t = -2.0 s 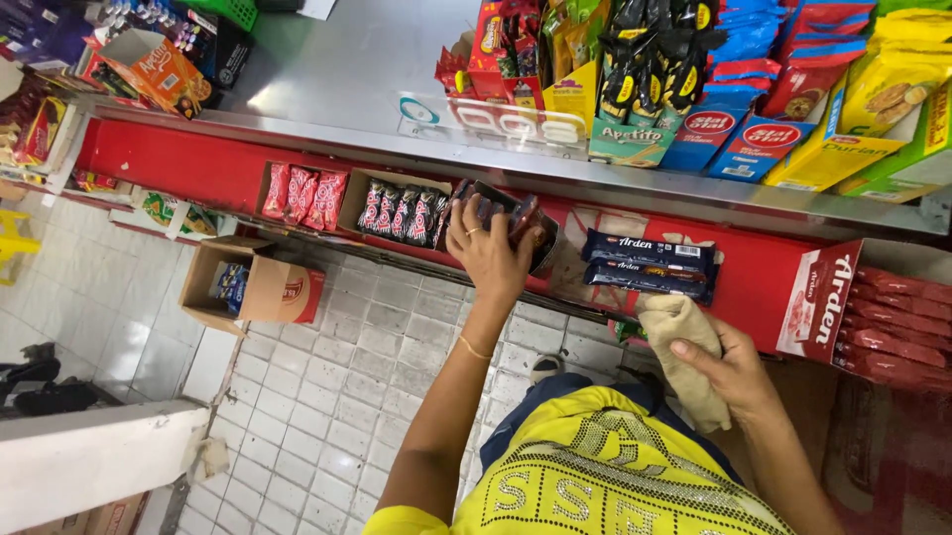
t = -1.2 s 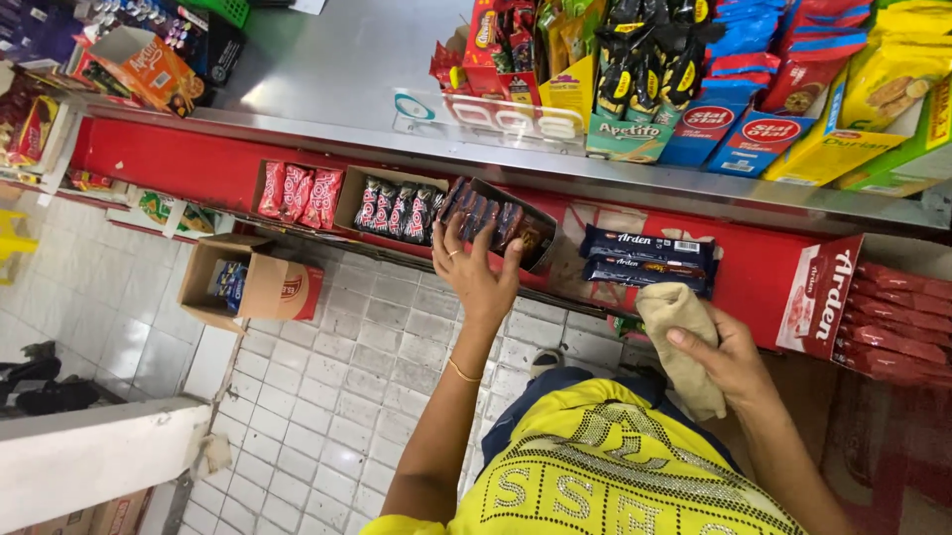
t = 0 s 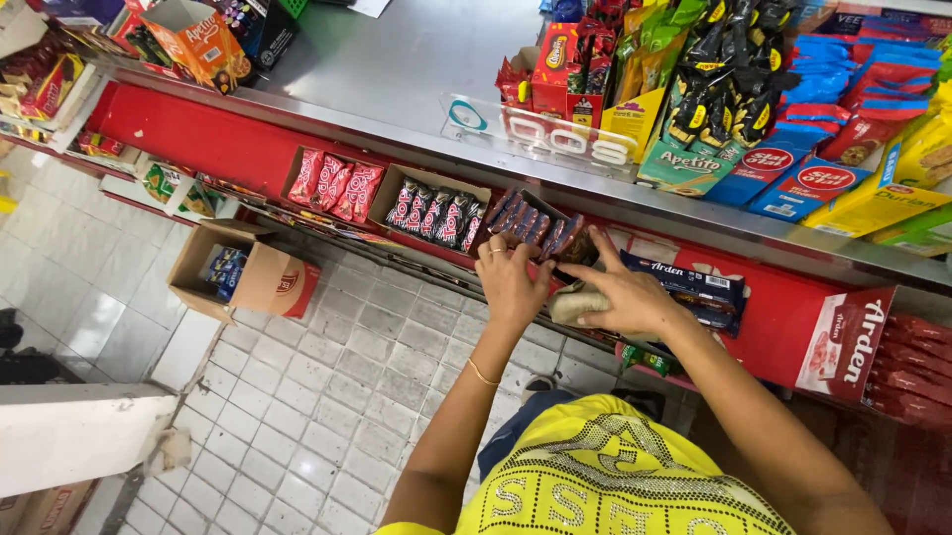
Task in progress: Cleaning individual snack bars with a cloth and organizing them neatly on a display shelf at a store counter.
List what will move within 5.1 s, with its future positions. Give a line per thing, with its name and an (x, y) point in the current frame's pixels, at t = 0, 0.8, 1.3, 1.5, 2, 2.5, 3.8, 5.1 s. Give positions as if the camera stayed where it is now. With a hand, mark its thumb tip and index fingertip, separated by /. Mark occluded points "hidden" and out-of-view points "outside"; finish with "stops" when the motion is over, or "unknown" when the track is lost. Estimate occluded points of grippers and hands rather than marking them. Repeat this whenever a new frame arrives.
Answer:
beige cloth: (580, 305) (607, 326) (812, 396) (796, 399) (661, 327) (670, 300) (617, 366) (606, 346)
dark box of snack bars: (535, 232) (556, 230) (548, 237) stops
blue Arden snack bar: (696, 308) (696, 308) (680, 307) (694, 304) (693, 292) (621, 320) (543, 277) (571, 274)
left hand: (551, 266)/(535, 257) (587, 266)/(579, 238) (657, 297)/(663, 270) (674, 303)/(670, 277) (655, 272)/(663, 320) (626, 369)/(619, 293) (572, 291)/(550, 265) (563, 278)/(556, 265)
right hand: (581, 317)/(561, 266) (610, 347)/(599, 289) (868, 397)/(828, 344) (845, 405)/(803, 351) (658, 353)/(660, 317) (658, 333)/(667, 288) (600, 367)/(591, 323) (585, 357)/(586, 305)

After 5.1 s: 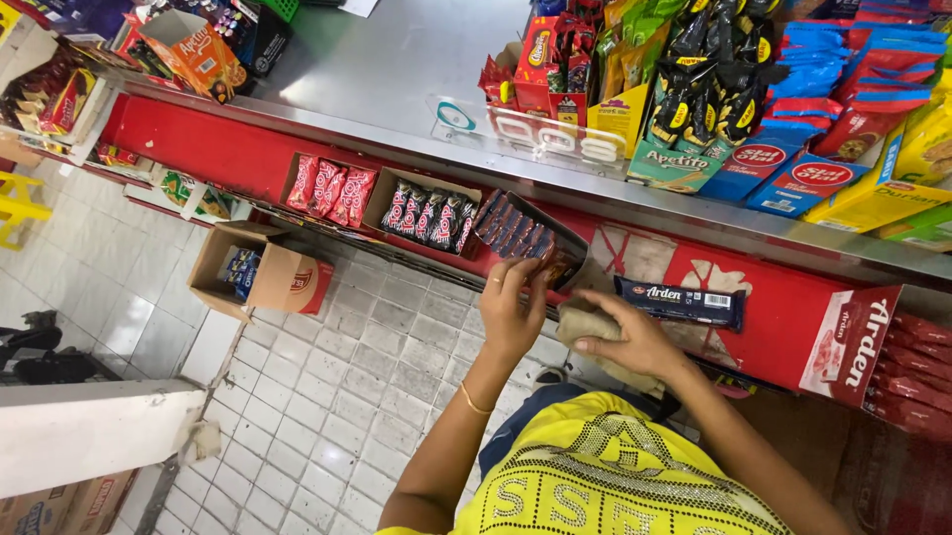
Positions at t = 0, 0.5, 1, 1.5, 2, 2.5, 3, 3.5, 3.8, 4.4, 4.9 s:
beige cloth: (598, 339) (633, 344) (724, 256) (737, 292) (737, 292) (737, 292) (737, 292) (737, 292) (737, 275) (788, 339) (738, 365)
left hand: (548, 273)/(540, 260) (549, 270)/(539, 258) (542, 264)/(535, 237) (540, 278)/(530, 238) (548, 272)/(515, 237) (532, 247)/(517, 230) (528, 274)/(519, 249) (498, 263)/(473, 235) (631, 335)/(630, 319) (668, 325)/(685, 291) (639, 265)/(678, 298)
right hand: (576, 350)/(577, 297) (611, 352)/(610, 305) (714, 282)/(733, 251) (548, 279)/(560, 210) (543, 271)/(548, 219) (534, 265)/(540, 215) (529, 278)/(531, 234) (566, 288)/(574, 243) (707, 295)/(740, 256) (846, 324)/(840, 302) (703, 379)/(707, 358)

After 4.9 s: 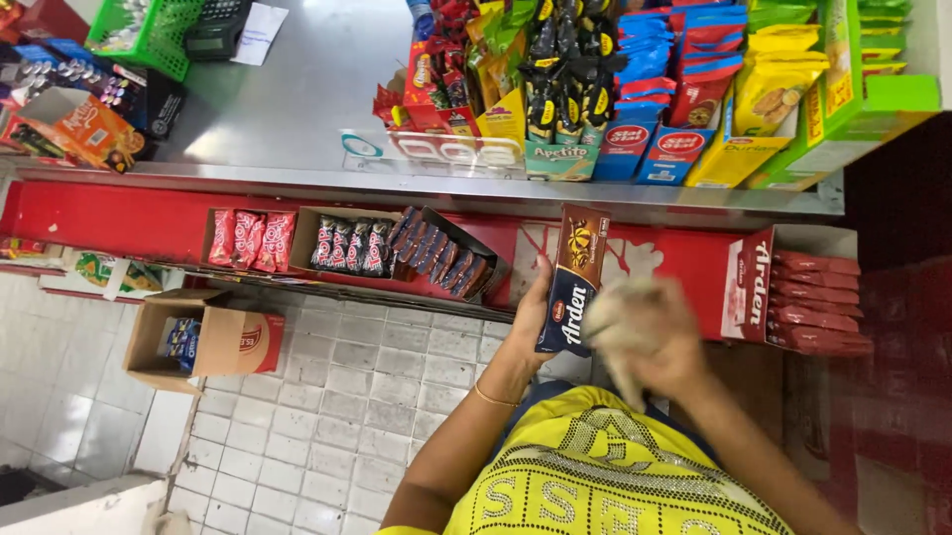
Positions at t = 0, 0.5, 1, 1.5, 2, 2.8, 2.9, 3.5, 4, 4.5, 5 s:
beige cloth: (619, 327) (613, 248) (598, 265) (547, 280) (421, 319) (421, 319) (421, 319) (421, 319) (532, 264) (472, 297) (440, 289)
blue Arden snack bar: (574, 282) (561, 326) (527, 323) (528, 278) (500, 217) (451, 286) (452, 285) hidden hidden hidden hidden
left hand: (545, 255)/(588, 279) (545, 333)/(559, 311) (524, 335)/(522, 296) (552, 315)/(512, 260) (456, 306)/(402, 289) (476, 311)/(439, 291) (474, 309)/(434, 287) (449, 255)/(403, 227) (429, 275)/(417, 263) (410, 244)/(411, 230) (413, 259)/(400, 250)
right hand: (608, 348)/(606, 328) (604, 261)/(607, 227) (591, 266)/(600, 234) (534, 311)/(545, 204) (509, 238)/(529, 173) (448, 268)/(431, 228) (451, 267)/(435, 230) (467, 270)/(454, 229) (583, 292)/(588, 256) (546, 279)/(556, 254) (488, 271)/(522, 247)

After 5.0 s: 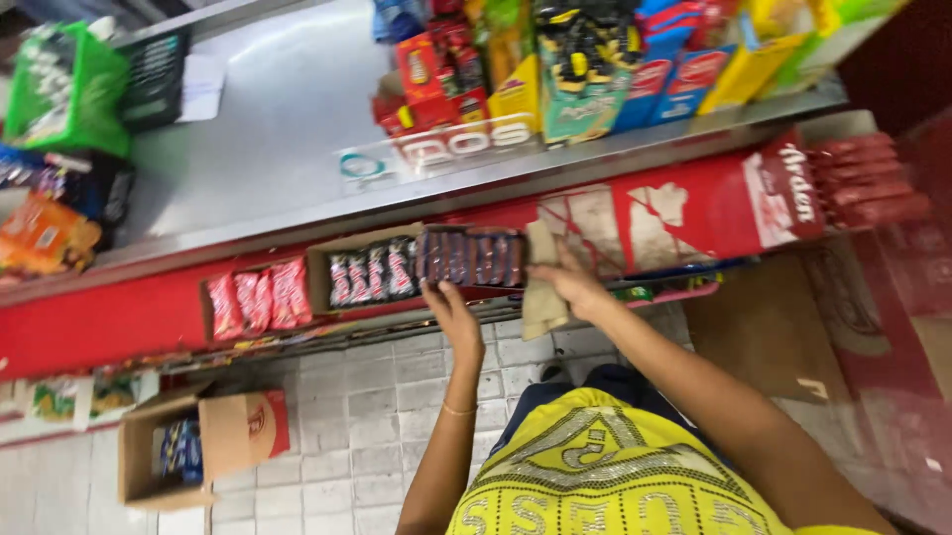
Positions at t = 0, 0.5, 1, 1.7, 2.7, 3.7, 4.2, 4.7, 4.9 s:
beige cloth: (543, 282) (717, 290) outside outside (854, 197) (864, 160) (921, 162) outside outside
dark box of snack bars: (473, 257) (498, 274) stops
red Arden display box: (796, 189) (796, 189) (796, 189) (804, 200) (711, 225) (681, 224) (738, 212) (862, 206) (820, 242)
bunch of red Arden bars: (863, 181) (863, 181) (863, 181) (781, 205) (661, 241) (604, 239) (621, 239) stops
left hand: (446, 284)/(424, 281) (483, 337)/(463, 328) (740, 263)/(721, 233) (843, 217)/(721, 182) (664, 211)/(640, 208) (612, 235)/(569, 207) (654, 290)/(641, 237) (754, 249)/(714, 199) (858, 304)/(823, 179)
right hand: (524, 272)/(544, 240) (679, 311)/(688, 263) outside/(929, 264) (858, 273)/(854, 233) (787, 211)/(778, 204) (717, 233)/(757, 191) (792, 235)/(820, 174) outside/(918, 216) (916, 259)/(877, 231)

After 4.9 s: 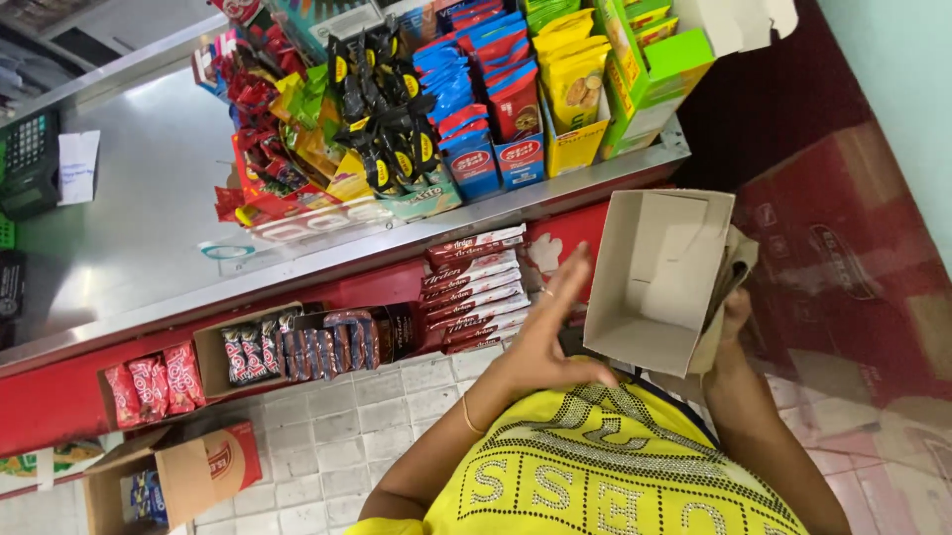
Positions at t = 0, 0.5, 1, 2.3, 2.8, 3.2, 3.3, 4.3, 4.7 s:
beige cloth: (733, 275) (691, 299) (731, 359) (670, 338) (721, 371) (707, 346) (688, 339) (541, 238) (593, 264)
red Arden display box: (659, 279) (620, 267) (726, 308) (677, 280) (702, 299) (647, 290) (613, 279) (477, 306) (518, 272)
left hand: (615, 381)/(588, 258) (573, 338)/(573, 328) (583, 319)/(585, 298) (616, 294)/(626, 292) (639, 333)/(616, 304) (615, 346)/(607, 327) (589, 336)/(583, 335) (455, 365)/(441, 347) (508, 309)/(493, 306)
right hand: (727, 303)/(698, 273) (705, 292)/(673, 264) (715, 381)/(760, 328) (669, 360)/(690, 317) (700, 361)/(758, 317) (717, 332)/(700, 312) (703, 327)/(696, 308) (550, 243)/(543, 230) (580, 277)/(581, 273)

